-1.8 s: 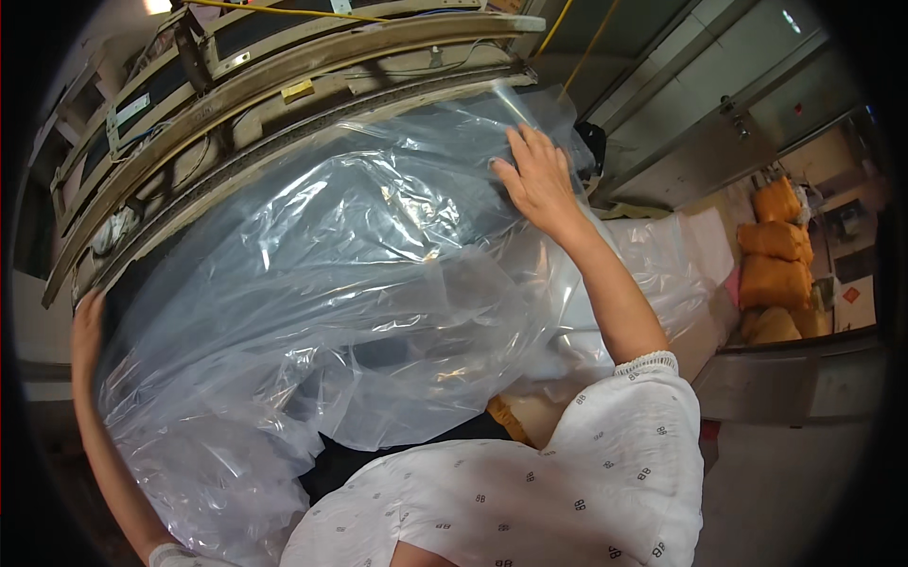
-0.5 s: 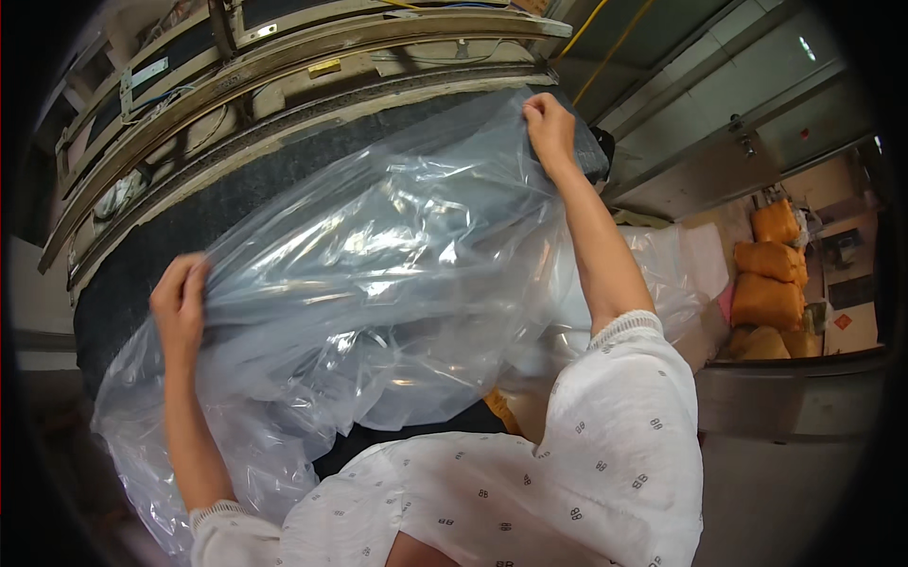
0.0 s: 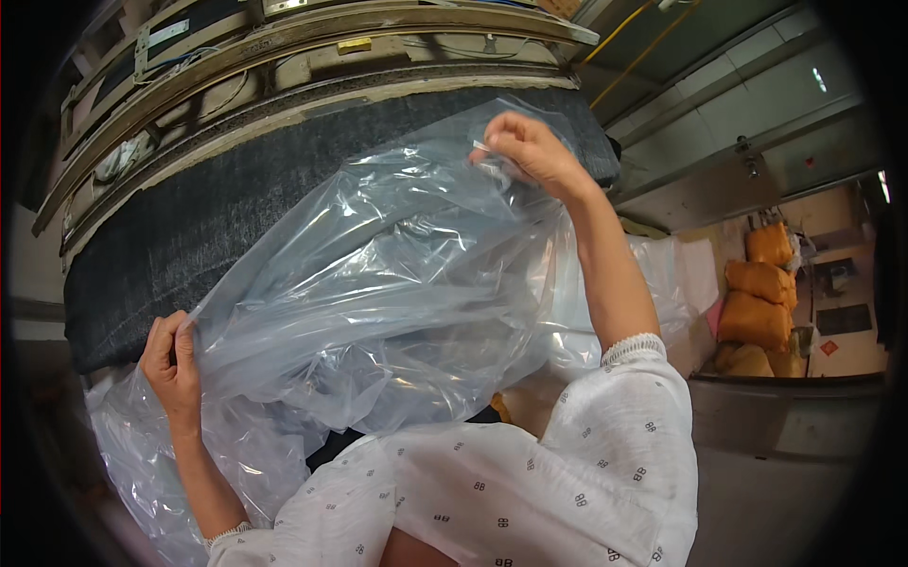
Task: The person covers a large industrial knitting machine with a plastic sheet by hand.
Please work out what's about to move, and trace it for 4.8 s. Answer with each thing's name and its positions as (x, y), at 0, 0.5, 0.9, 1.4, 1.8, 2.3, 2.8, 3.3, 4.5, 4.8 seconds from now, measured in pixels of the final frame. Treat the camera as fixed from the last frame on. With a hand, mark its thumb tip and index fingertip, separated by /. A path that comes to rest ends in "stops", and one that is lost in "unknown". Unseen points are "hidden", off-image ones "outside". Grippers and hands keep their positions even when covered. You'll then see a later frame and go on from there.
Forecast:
large clear plastic sheet: (362, 305) (373, 299) (375, 327) (317, 297) (314, 264) (315, 260) (271, 283) (259, 270) (171, 487) (186, 479)
left hand: (185, 326)/(186, 324) (175, 334)/(178, 333) (172, 425)/(166, 408) (93, 241)/(98, 239) (124, 176)/(122, 178) (123, 186)/(118, 203) (108, 215)/(108, 210) (184, 529)/(189, 536) (184, 546)/(185, 547) (200, 547)/(198, 555)
right hand: (505, 132)/(502, 133) (532, 102)/(538, 105) (497, 113)/(509, 100) (517, 61)/(521, 64) (505, 65)/(511, 68) (523, 64)/(535, 69) (492, 56)/(509, 60) (478, 79)/(487, 78) (167, 544)/(178, 545) (182, 535)/(189, 532)

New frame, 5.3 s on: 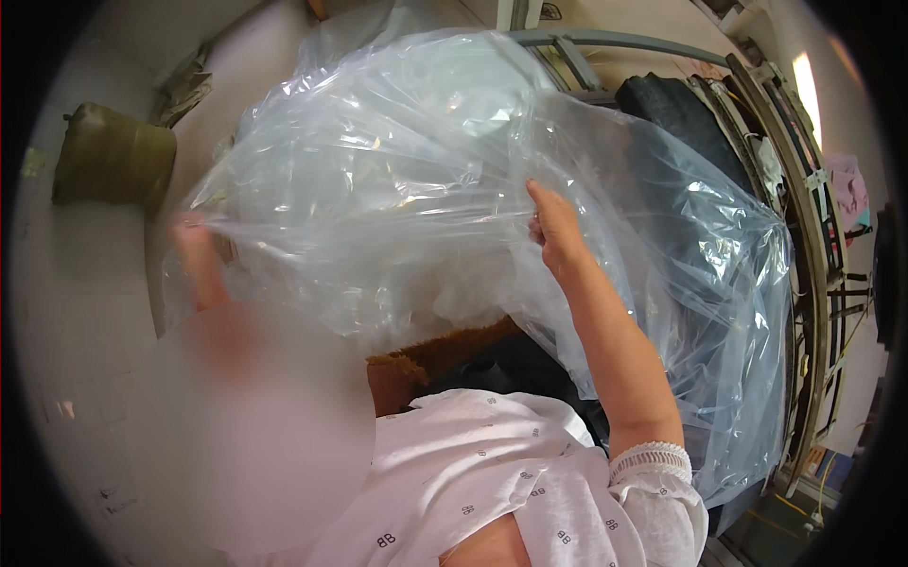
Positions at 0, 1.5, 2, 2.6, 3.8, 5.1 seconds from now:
large clear plastic sheet: (539, 227) (701, 415) (681, 468) (720, 457) (696, 508) (690, 411)
left hand: (169, 235)/(171, 236) (756, 413)/(766, 403) (740, 520)/(735, 511) (830, 355)/(832, 351) (712, 559)/(718, 548) (679, 255)/(674, 247)

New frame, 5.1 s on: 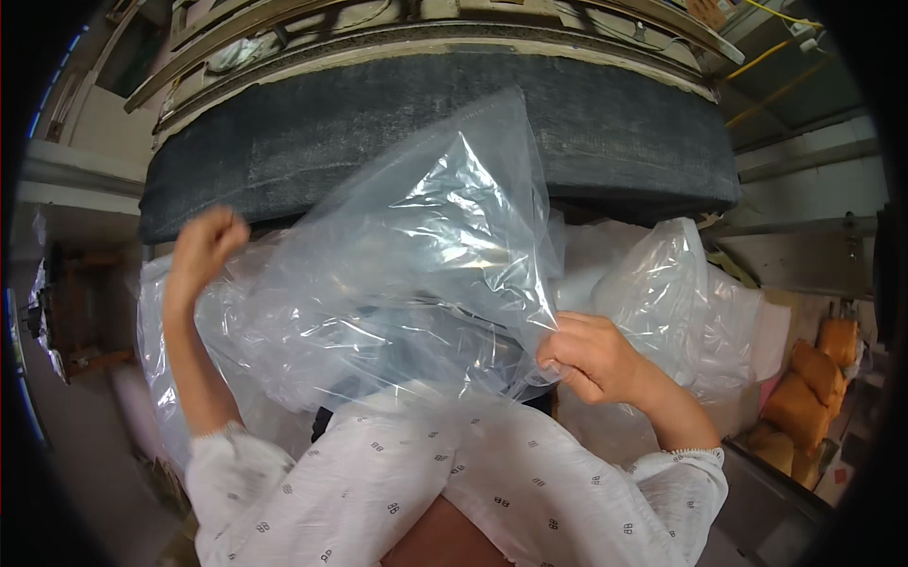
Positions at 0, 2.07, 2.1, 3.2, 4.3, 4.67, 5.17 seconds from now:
large clear plastic sheet: (411, 283) (592, 345) (584, 344) (503, 291) (397, 277) (571, 305) (482, 220)
left hand: (246, 240)/(242, 243) (679, 275)/(685, 269) (673, 282)/(679, 273) (159, 48)/(165, 23) (139, 134)/(140, 131) (144, 165)/(141, 161) (118, 222)/(116, 219)
right hand: (552, 365)/(557, 363) (712, 243)/(691, 243) (709, 241)/(689, 242) (708, 346)/(713, 333) (624, 444)/(613, 446) (835, 341)/(836, 339) (705, 136)/(717, 127)

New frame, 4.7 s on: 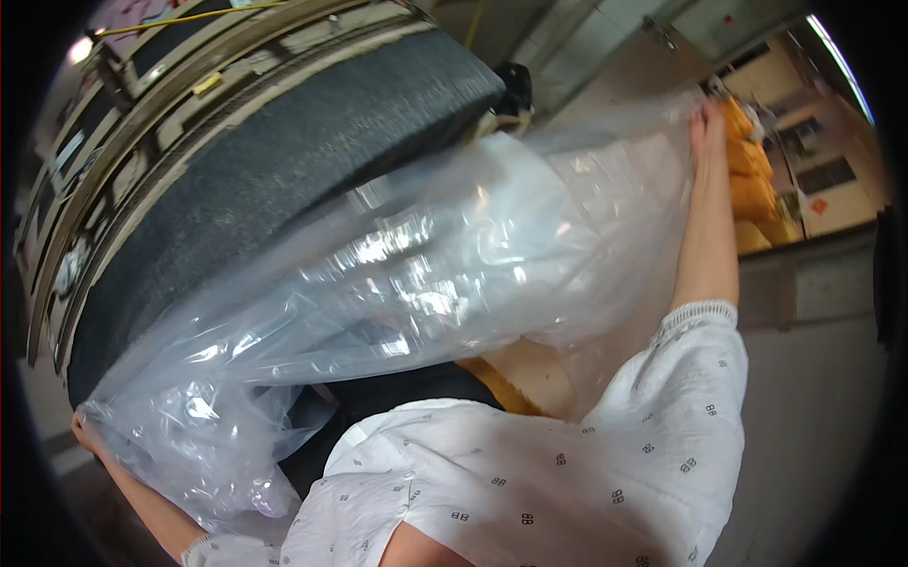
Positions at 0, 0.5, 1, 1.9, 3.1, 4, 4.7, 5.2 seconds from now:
large clear plastic sheet: (369, 291) (299, 282) (218, 374) (203, 330) (280, 311) (276, 343) (228, 317) (237, 308)
left hand: (78, 426)/(75, 425) (96, 485)/(93, 485) (73, 429)/(73, 425) (76, 389)/(78, 389) (89, 453)/(87, 453) (121, 538)/(117, 531) (67, 368)/(68, 366) (66, 367)/(68, 372)
right hand: (685, 101)/(684, 99) (422, 65)/(433, 49) (315, 92)/(311, 92) (370, 228)/(356, 202) (402, 92)/(415, 55) (358, 73)/(361, 71) (406, 28)/(408, 26) (404, 26)/(419, 25)

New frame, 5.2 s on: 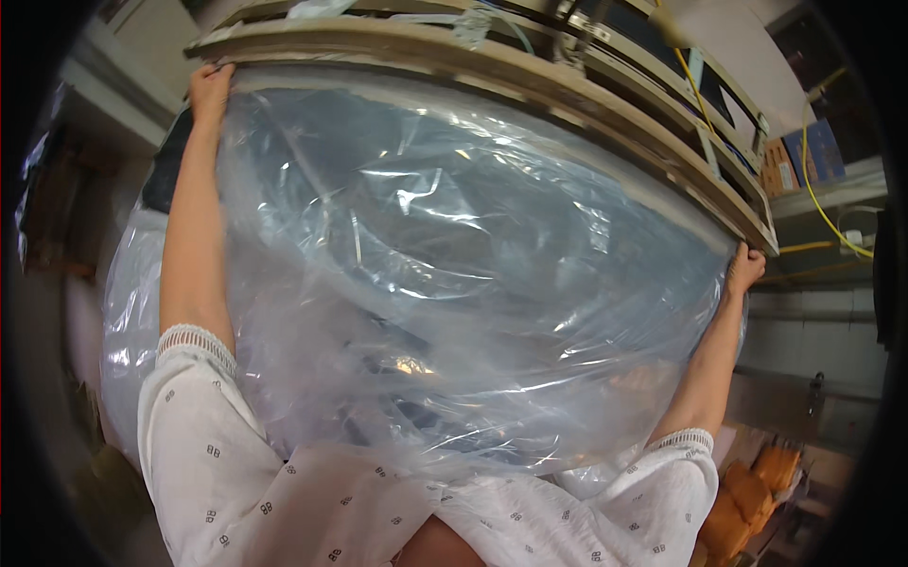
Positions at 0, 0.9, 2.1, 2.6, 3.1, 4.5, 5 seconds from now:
large clear plastic sheet: (454, 276) (430, 261) (442, 398) (484, 437) (510, 326) (389, 334) (406, 316)
left hand: (230, 63)/(226, 68) (131, 101)/(132, 95) (39, 251)/(39, 243) (170, 127)/(173, 126) (151, 154)/(152, 160) (209, 87)/(205, 92) (210, 91)/(209, 93)
right hand: (742, 244)/(747, 253) (755, 319)/(743, 321) (669, 394)/(671, 393) (746, 487)/(750, 480) (725, 320)/(735, 309) (629, 408)/(632, 404) (549, 405)/(554, 382)

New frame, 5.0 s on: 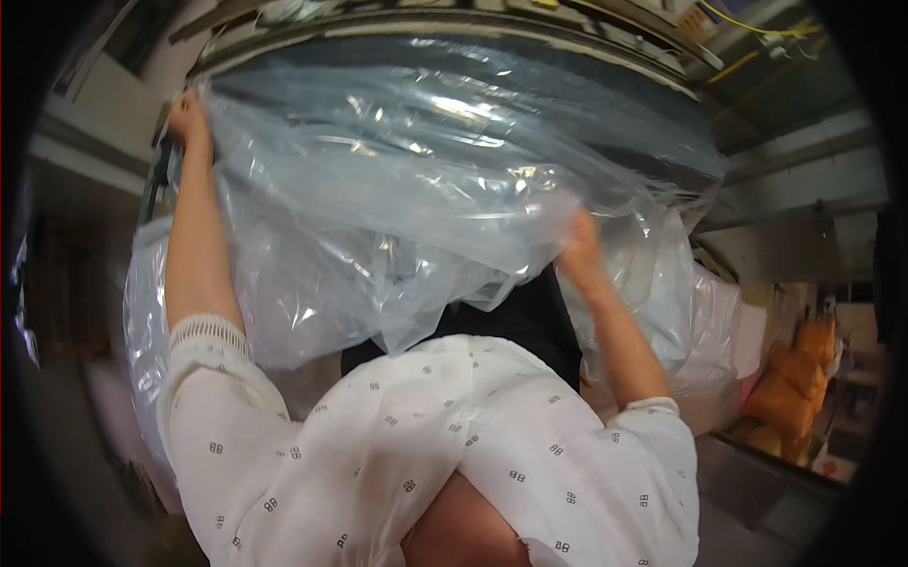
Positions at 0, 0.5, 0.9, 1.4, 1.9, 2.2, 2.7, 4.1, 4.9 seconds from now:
large clear plastic sheet: (418, 191) (471, 184) (561, 200) (467, 215) (474, 221) (484, 214) (452, 156) (465, 151) (516, 184)
left hand: (202, 80)/(199, 86) (216, 75)/(219, 73) (220, 75)/(223, 76) (148, 131)/(146, 133) (154, 137)/(153, 136) (109, 159)/(110, 154) (105, 135)/(107, 124) (178, 73)/(186, 75) (304, 21)/(296, 16)
right hand: (570, 226)/(566, 202) (617, 248)/(630, 223) (859, 333)/(856, 317) (666, 177)/(676, 157) (680, 156)/(684, 152) (681, 140)/(684, 142) (764, 99)/(758, 96) (703, 91)/(704, 102) (711, 151)/(700, 147)

